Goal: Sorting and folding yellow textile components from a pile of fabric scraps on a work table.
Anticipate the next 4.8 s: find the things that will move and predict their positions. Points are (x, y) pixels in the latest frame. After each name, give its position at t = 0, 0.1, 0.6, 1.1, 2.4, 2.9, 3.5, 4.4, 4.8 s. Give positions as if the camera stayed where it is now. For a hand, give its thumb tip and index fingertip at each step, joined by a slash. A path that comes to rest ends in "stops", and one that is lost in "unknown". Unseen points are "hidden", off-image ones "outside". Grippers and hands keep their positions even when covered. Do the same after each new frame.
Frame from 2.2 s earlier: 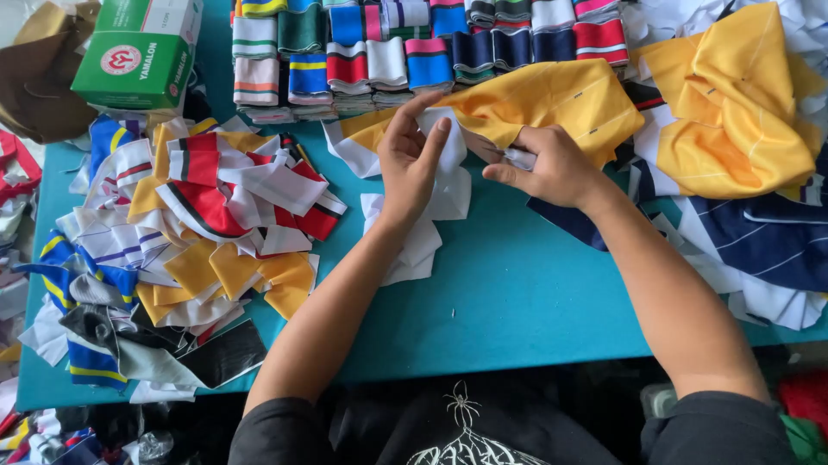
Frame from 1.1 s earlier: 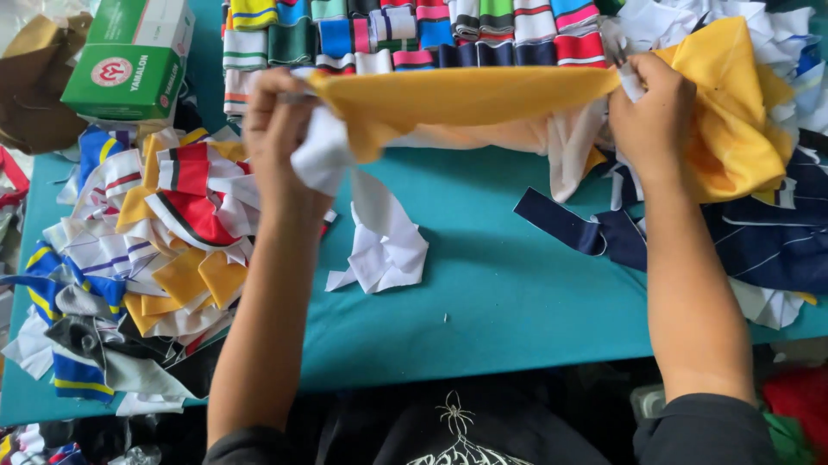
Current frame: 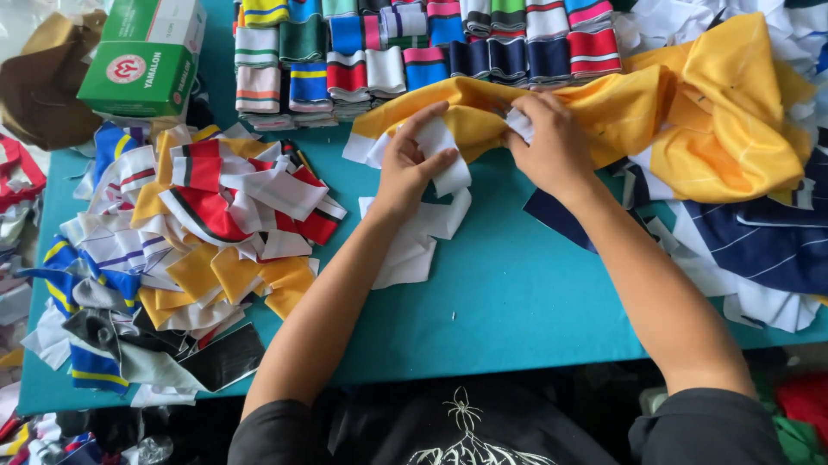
yellow pinstriped fabric panel: (569, 110) (574, 110) (550, 119) stops
thread snips with white handle: (516, 121) (517, 118) (479, 171) (482, 170) (482, 165) (487, 169) stops
long white fabric strip: (442, 155) (441, 148) (444, 149) (449, 151) (452, 154) (455, 155) (456, 154) (460, 158) (462, 161)
left hand: (451, 148)/(436, 99) (455, 147)/(439, 97) (464, 153)/(440, 90) (470, 161)/(448, 95) (461, 151)/(443, 93) (461, 155)/(443, 90) (463, 158)/(444, 91) (475, 172)/(462, 104) (458, 146)/(450, 100)
right hand: (504, 133)/(509, 114) (492, 131)/(502, 104) (480, 146)/(464, 172) (479, 145)/(479, 183) (484, 137)/(485, 169) (489, 140)/(490, 172) (479, 139)/(494, 177) stops

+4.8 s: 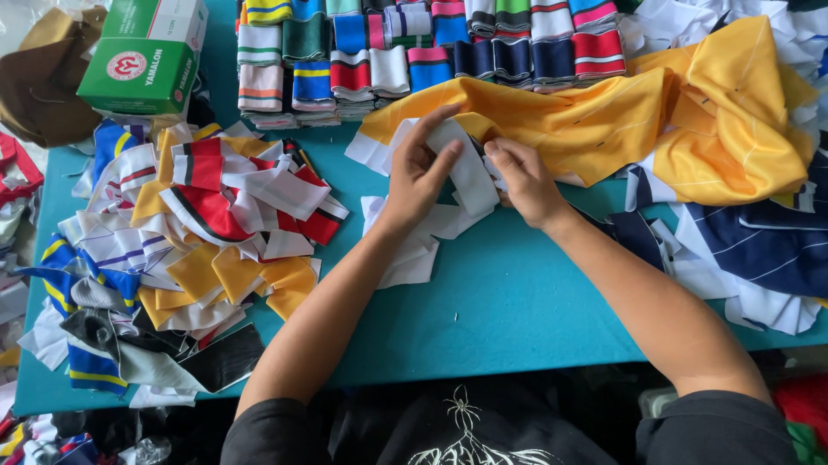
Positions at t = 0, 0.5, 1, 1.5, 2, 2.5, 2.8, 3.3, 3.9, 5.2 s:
yellow pinstriped fabric panel: (554, 124) (555, 125) (554, 122) (557, 123) (556, 122) (555, 123) (556, 123) (556, 121) (502, 94) (522, 160)
thread snips with white handle: (493, 169) (491, 169) (490, 168) (492, 168) (493, 167) (493, 169) (494, 168) (493, 167) (548, 127) (540, 117)
long white fabric strip: (466, 161) (464, 155) (464, 157) (466, 161) (467, 162) (468, 164) (469, 165) (470, 164) (401, 146) (446, 184)
left hand: (461, 147)/(454, 101) (474, 159)/(462, 100) (480, 168)/(467, 103) (482, 176)/(472, 107) (483, 179)/(473, 109) (487, 186)/(480, 113) (489, 187)/(481, 115) (489, 189)/(482, 114) (393, 113)/(350, 37) (444, 132)/(423, 123)
right hand: (487, 141)/(499, 177) (488, 143)/(504, 178) (488, 142)/(506, 178) (485, 138)/(502, 177) (485, 135)/(500, 176) (477, 126)/(495, 173) (477, 125)/(493, 172) (482, 131)/(494, 170) (542, 138)/(542, 116) (515, 131)/(524, 106)

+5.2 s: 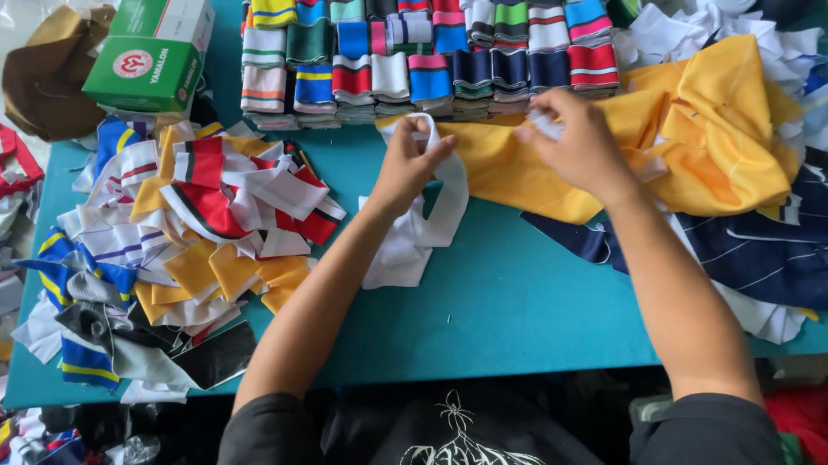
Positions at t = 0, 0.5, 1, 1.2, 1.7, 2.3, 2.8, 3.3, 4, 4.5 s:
yellow pinstriped fabric panel: (524, 165) (578, 149) (579, 145) (576, 146) (569, 154) stops
thread snips with white handle: (543, 124) (492, 150) (516, 132) (504, 135) (485, 171) (485, 180) (489, 180) stops
long white fabric strip: (449, 187) (445, 202) (459, 194) (447, 179) (441, 181) (454, 156) (459, 155) (463, 155) (467, 158) (458, 177)
left hand: (448, 136)/(427, 126) (457, 156)/(470, 122) (475, 180)/(489, 128) (447, 143)/(458, 101) (452, 148)/(446, 96) (468, 159)/(457, 100) (475, 169)/(455, 96) (480, 174)/(458, 98) (485, 178)/(468, 105) (475, 162)/(463, 110)
right hand: (518, 137)/(527, 113) (476, 152)/(481, 145) (505, 128)/(498, 127) (510, 130)/(495, 122) (489, 162)/(473, 157) (487, 162)/(473, 181) (495, 158)/(480, 177) (495, 155)/(483, 177) (499, 153)/(489, 175) (494, 151)/(480, 179)

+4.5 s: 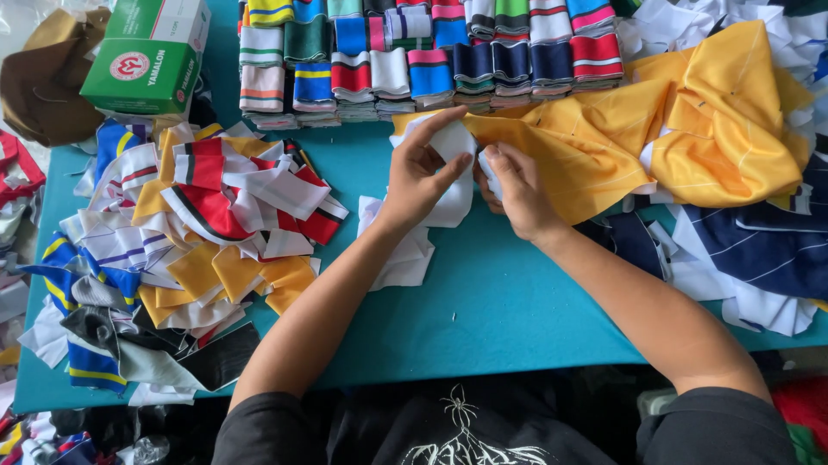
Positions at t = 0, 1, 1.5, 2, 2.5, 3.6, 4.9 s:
yellow pinstriped fabric panel: (572, 149) (574, 148) (574, 148) (579, 150) (579, 149) (551, 164) (564, 151)
thread snips with white handle: (488, 171) (492, 172) (496, 177) (497, 179) (499, 179) (551, 124) (470, 181)
long white fabric strip: (455, 174) (459, 157) (464, 157) (466, 162) (469, 164) (454, 177) (431, 169)
left hand: (473, 158)/(460, 106) (482, 175)/(470, 104) (487, 182)/(476, 103) (489, 188)/(477, 98) (492, 196)/(479, 96) (432, 123)/(443, 97) (427, 154)/(431, 114)
right hand: (492, 147)/(478, 175) (491, 143)/(489, 177) (494, 141)/(498, 178) (493, 138)/(503, 178) (494, 136)/(504, 175) (525, 152)/(549, 117) (471, 158)/(467, 198)

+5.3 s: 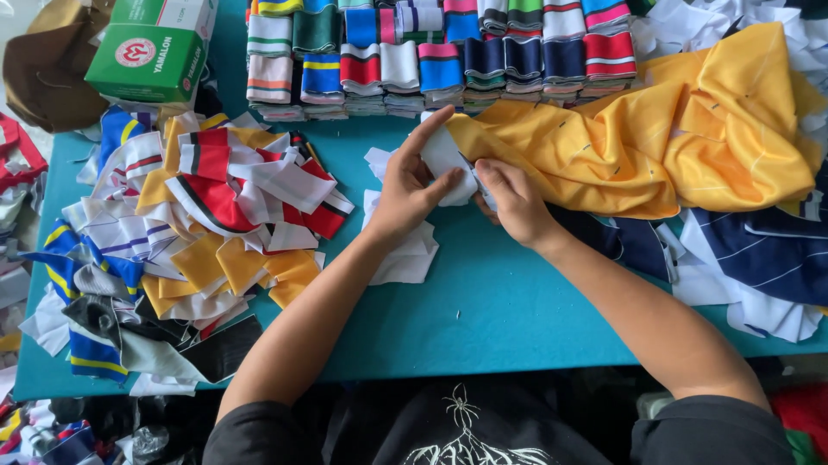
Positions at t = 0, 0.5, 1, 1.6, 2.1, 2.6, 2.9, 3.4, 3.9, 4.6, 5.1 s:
thread snips with white handle: (483, 189) (485, 191) (487, 194) (489, 196) (492, 197) (491, 194) (491, 195) (479, 176) (489, 170) (472, 179) (478, 185)
long white fabric strip: (445, 160) (448, 160) (451, 164) (455, 168) (461, 173) (463, 177) (463, 177) (445, 190) (444, 188) (442, 180) (451, 181)
left hand: (461, 170)/(447, 107) (468, 175)/(447, 108) (470, 179)/(449, 111) (475, 186)/(454, 113) (480, 193)/(462, 117) (486, 199)/(471, 121) (488, 198)/(473, 122) (425, 149)/(433, 110) (436, 144)/(440, 117) (451, 161)/(441, 112) (467, 174)/(467, 130)
right hand: (483, 157)/(482, 200) (483, 158)/(485, 197) (481, 156)/(485, 195) (482, 157)/(485, 196) (483, 154)/(487, 196) (482, 147)/(492, 192) (482, 149)/(495, 193) (487, 150)/(474, 192) (493, 141)/(488, 187) (479, 155)/(479, 207) (480, 155)/(488, 206)

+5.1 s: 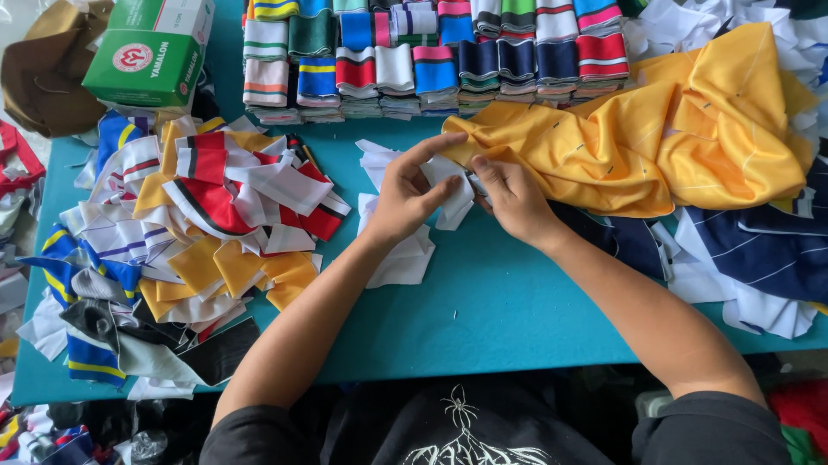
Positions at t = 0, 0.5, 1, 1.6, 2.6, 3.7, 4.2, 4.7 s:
thread snips with white handle: (476, 185) (476, 185) (478, 186) (478, 185) (483, 184) (481, 181) (528, 133) (606, 97)
long white fabric strip: (449, 181) (448, 179) (449, 179) (452, 181) (456, 185) (446, 175) (486, 161) (511, 145)
left hand: (465, 173)/(465, 130) (465, 177)/(464, 131) (467, 182)/(466, 132) (471, 189)/(470, 135) (480, 200)/(483, 151) (455, 167)/(454, 125) (479, 206)/(475, 137) (460, 188)/(460, 178)
right hand: (478, 154)/(486, 206) (475, 156)/(483, 204) (476, 154)/(486, 204) (476, 155)/(484, 205) (484, 149)/(477, 199) (444, 200)/(457, 162) (500, 135)/(505, 158) (580, 102)/(599, 87)

